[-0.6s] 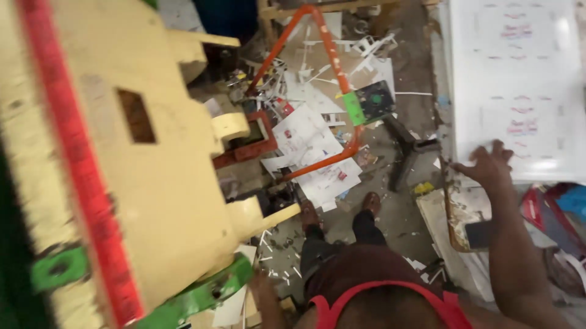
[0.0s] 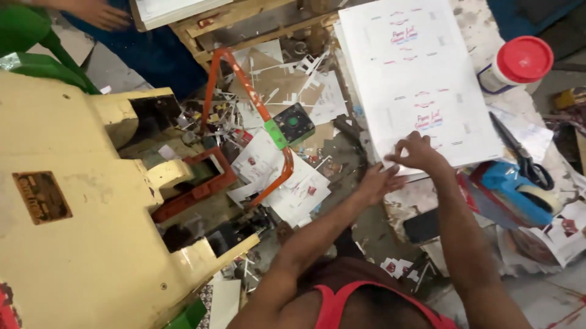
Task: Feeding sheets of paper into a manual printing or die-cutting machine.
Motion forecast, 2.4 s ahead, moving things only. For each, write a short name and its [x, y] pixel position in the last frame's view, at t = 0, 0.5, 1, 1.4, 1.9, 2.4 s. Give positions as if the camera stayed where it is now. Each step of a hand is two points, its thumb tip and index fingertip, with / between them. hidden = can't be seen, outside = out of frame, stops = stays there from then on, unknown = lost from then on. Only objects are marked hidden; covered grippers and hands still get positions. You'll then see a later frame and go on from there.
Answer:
printed white paper sheet: [418, 80] [357, 129] [137, 148] [57, 217] hidden hidden
printed white paper sheet: hidden [411, 81] [411, 81] [411, 81] [424, 86] [412, 85]
left hand: [394, 166]/[395, 162] [307, 211]/[309, 185] [152, 234]/[143, 227] outside [259, 239]/[263, 240] [379, 163]/[387, 162]
right hand: [398, 160]/[406, 152] [399, 164]/[384, 158] [214, 163]/[206, 142] [215, 163]/[206, 151] [392, 169]/[400, 160] [383, 164]/[392, 160]

